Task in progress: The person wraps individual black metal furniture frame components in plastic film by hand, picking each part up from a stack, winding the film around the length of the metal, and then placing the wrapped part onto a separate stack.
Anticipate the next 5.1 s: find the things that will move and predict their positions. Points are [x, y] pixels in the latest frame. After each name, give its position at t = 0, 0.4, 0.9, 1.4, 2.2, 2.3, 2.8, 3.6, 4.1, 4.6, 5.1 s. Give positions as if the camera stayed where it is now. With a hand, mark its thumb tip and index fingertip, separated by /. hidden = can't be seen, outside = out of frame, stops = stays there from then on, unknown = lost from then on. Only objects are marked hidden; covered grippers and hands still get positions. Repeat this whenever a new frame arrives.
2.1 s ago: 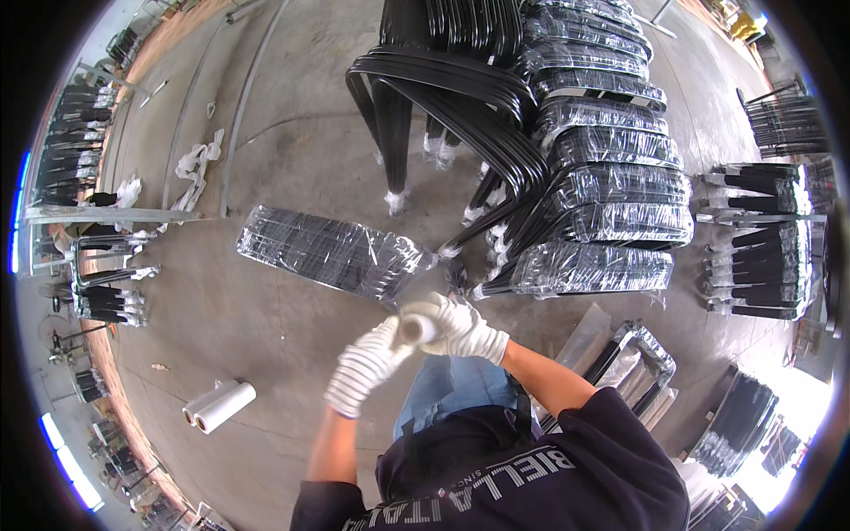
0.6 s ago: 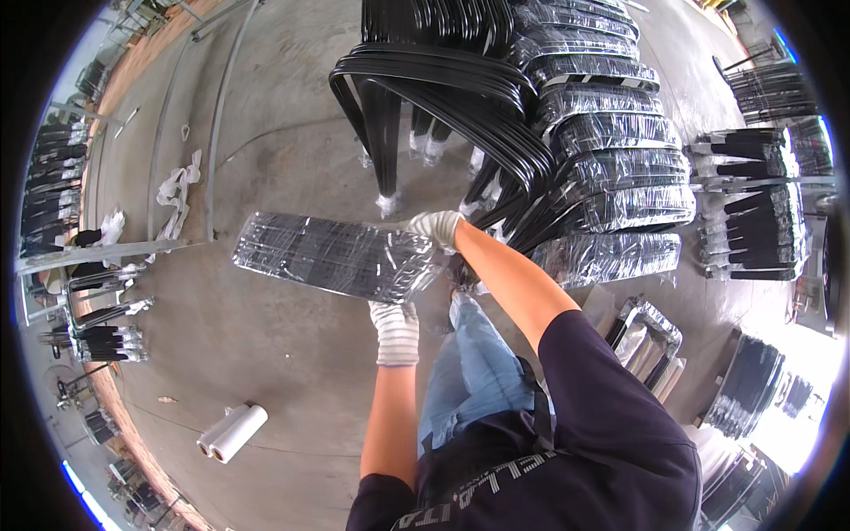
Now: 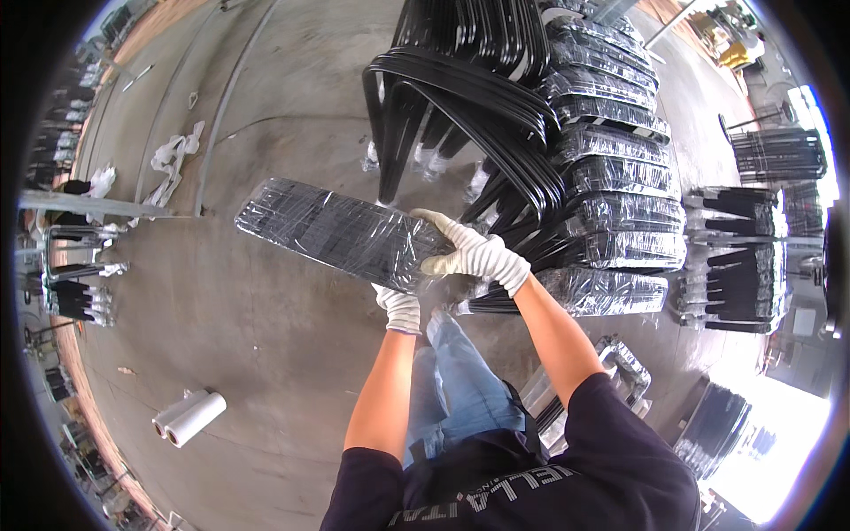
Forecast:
film-wrapped bundle of black metal frames: [345, 234] [347, 245] [385, 243] [375, 223] [368, 192] [343, 199] [354, 218] [329, 272] [444, 431] [600, 447] [625, 389]
small roll of plastic film: hidden [394, 318] [403, 316] [410, 304] [453, 284] [501, 327] [386, 348] [302, 306] [383, 452] [552, 472] [605, 418]
left hand: [405, 255]/[388, 245] [416, 326]/[398, 304] [417, 319]/[397, 301] [435, 311]/[407, 284] [469, 284]/[457, 266] [505, 329]/[501, 318] [390, 356]/[384, 322] [275, 300]/[289, 271] [361, 454]/[381, 402] [541, 471]/[561, 443] [604, 414]/[613, 392]
right hand: [424, 269]/[411, 225] [418, 271]/[408, 249] [424, 263]/[411, 250] [435, 282]/[419, 242] [444, 250]/[444, 192] [431, 266]/[419, 219] [422, 263]/[417, 226] [376, 272]/[386, 276] [488, 397]/[484, 381] [611, 408]/[602, 398] [636, 350]/[630, 343]

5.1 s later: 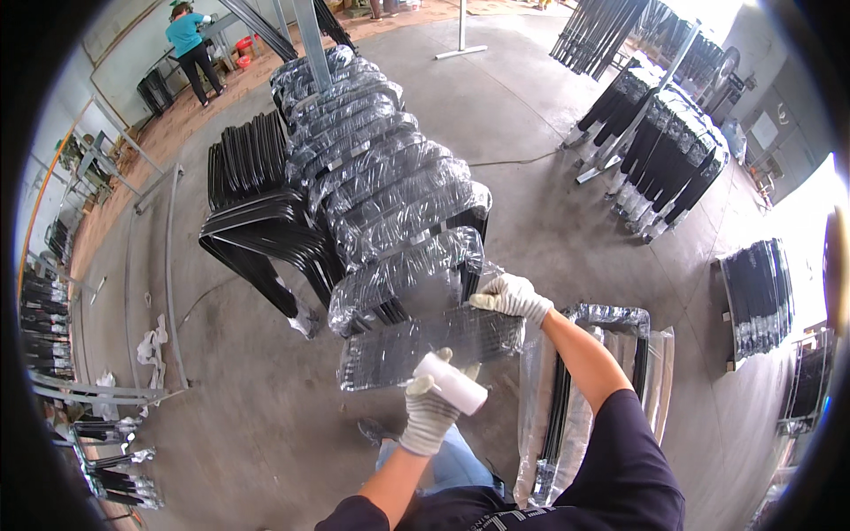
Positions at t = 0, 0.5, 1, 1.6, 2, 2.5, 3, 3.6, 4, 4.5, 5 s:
film-wrapped bundle of black metal frames: [432, 345] [431, 315] [437, 307] [418, 309] [421, 323] [421, 320] [419, 322] [435, 323] stops
small roll of plastic film: [450, 384] [463, 348] [405, 370] [378, 372] [379, 384] [373, 382] [364, 400] [271, 344] [297, 273] [311, 242] [268, 317]
bundle of bare black metal frames: [272, 236] [272, 236] [272, 236] [272, 236] [272, 236] [272, 236] [272, 236] [272, 236] [267, 238] [260, 257] [214, 323]
left hand: [430, 380]/[448, 355] [454, 348]/[460, 323] [394, 379]/[394, 348] [350, 374]/[361, 350] [354, 382]/[365, 356] [348, 377]/[363, 356] [345, 392]/[361, 372] [248, 329]/[274, 308] [293, 244]/[306, 248] [293, 266]/[289, 266] [224, 327]/[240, 318]
right hand: [471, 304]/[480, 301] [484, 248]/[486, 242] [470, 310]/[451, 279] [451, 312]/[433, 292] [453, 320]/[434, 303] [450, 320]/[431, 303] [438, 333]/[418, 301] [249, 339]/[266, 328] [295, 263]/[298, 266] [296, 233]/[307, 230] [252, 303]/[273, 306]

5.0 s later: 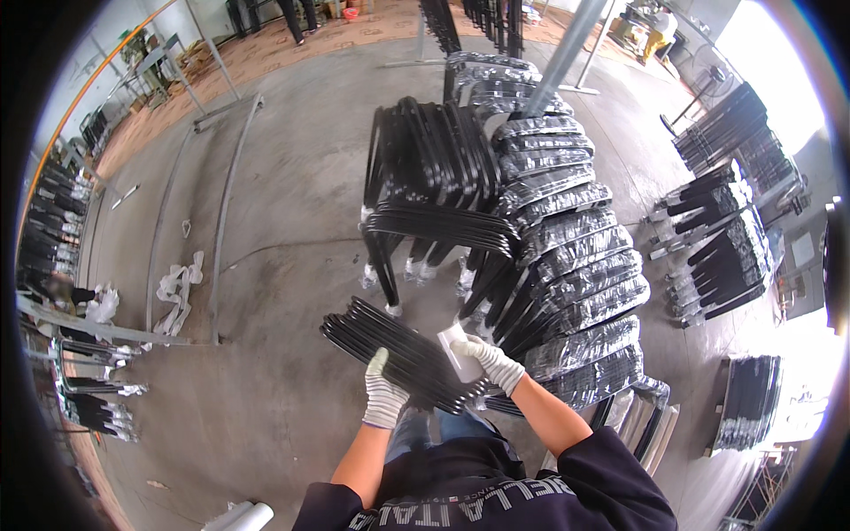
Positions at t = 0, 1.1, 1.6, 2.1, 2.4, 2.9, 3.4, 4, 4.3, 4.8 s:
small roll of plastic film: [460, 353] [438, 407] [431, 351] [388, 354] [371, 357] [371, 377] [372, 369] [374, 359] [371, 366] [382, 372]
bundle of bare black metal frames: [402, 356] [380, 372] [368, 367] [361, 356] stops
left hand: [389, 351]/[407, 342] [389, 391]/[397, 386] [372, 392]/[341, 363] [361, 376]/[356, 359] [366, 366]/[351, 345] [350, 373]/[346, 364] [353, 371]/[351, 364] [343, 372]/[347, 363] [332, 365]/[332, 357] [342, 353]/[330, 344]
right hand: [457, 341]/[450, 336] [433, 401]/[425, 390] [440, 343]/[426, 332] [384, 367]/[384, 331] [365, 387]/[373, 336] [370, 399]/[365, 358] [374, 384]/[370, 364] [365, 373]/[366, 354] [361, 383]/[363, 359] [378, 381]/[369, 369]

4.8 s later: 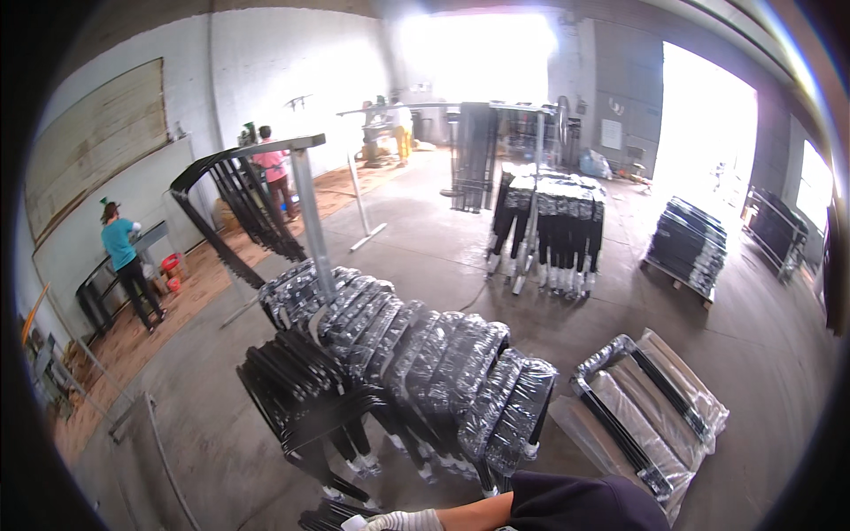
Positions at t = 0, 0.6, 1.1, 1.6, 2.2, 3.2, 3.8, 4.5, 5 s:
small roll of plastic film: [355, 524] [366, 525] [374, 525] [426, 527] outside hidden hidden outside outside
bundle of bare black metal frames: [329, 519] [329, 519] [329, 519] [329, 519] [329, 519] outside outside outside outside
right hand: [356, 530]/[347, 529] [357, 529]/outside [371, 521]/[362, 524] [419, 527]/[411, 523] outside outside outside outside outside

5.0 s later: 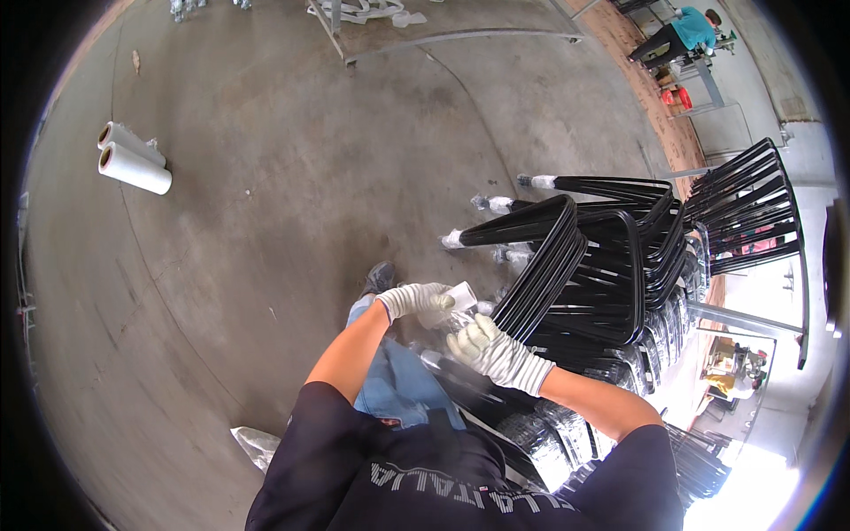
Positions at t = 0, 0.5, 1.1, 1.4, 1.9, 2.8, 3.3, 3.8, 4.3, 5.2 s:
small roll of plastic film: [449, 304] [464, 309] [440, 400] [457, 374] [451, 339] [491, 328] hidden hidden hidden hidden
bundle of bare black metal frames: [542, 279] [541, 285] [538, 276] [528, 252] [482, 231] [441, 252] [482, 266] [520, 279] [553, 333] [492, 393]
left hand: [456, 309]/[460, 305] [471, 314]/[477, 310] [442, 403]/[451, 385] [462, 373]/[458, 358] [457, 361]/[450, 328] [504, 331]/[506, 320] [569, 329]/[576, 320] [607, 246]/[600, 277] [611, 310]/[597, 337] [559, 403]/[541, 419]
right hand: [470, 355]/[454, 336] [475, 358]/[460, 341] [465, 360]/[456, 347] [460, 331]/[439, 309] [462, 350]/[462, 329] [451, 296]/[448, 283] [485, 296]/[479, 288] [485, 289]/[475, 280] [465, 344]/[458, 337] [390, 347]/[390, 335]

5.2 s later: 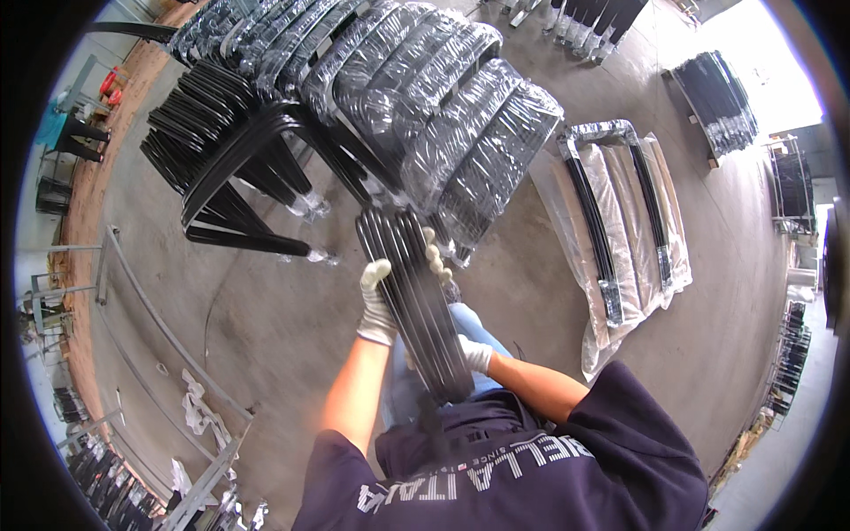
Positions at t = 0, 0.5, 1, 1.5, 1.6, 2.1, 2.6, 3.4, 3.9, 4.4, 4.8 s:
small roll of plastic film: hidden hidden hidden hidden [362, 326] [439, 382] [473, 343] [511, 344] [439, 359] [373, 369] [397, 367]
bundle of bare black metal frames: [417, 303] [403, 268] [391, 272] [360, 288] [366, 283] [389, 280] [411, 284] [409, 283] [405, 285] [405, 284] [410, 280]
left hand: [386, 261]/[429, 234] [403, 335]/[406, 318] [378, 319]/[397, 311] [359, 326]/[371, 314] [370, 332]/[369, 321] [463, 401]/[443, 367] [495, 367]/[474, 334] [412, 316]/[444, 294] [406, 334]/[382, 325] [388, 368]/[377, 358] [404, 368]/[386, 343]
right hand: [425, 353]/[416, 354] [413, 308]/[397, 314] [395, 348]/[428, 280] [373, 358]/[368, 295] [377, 352]/[371, 287] [390, 343]/[392, 272] [472, 345]/[461, 333] [499, 355]/[491, 329] [403, 328]/[394, 331] [414, 293]/[431, 265] [397, 289]/[414, 214]

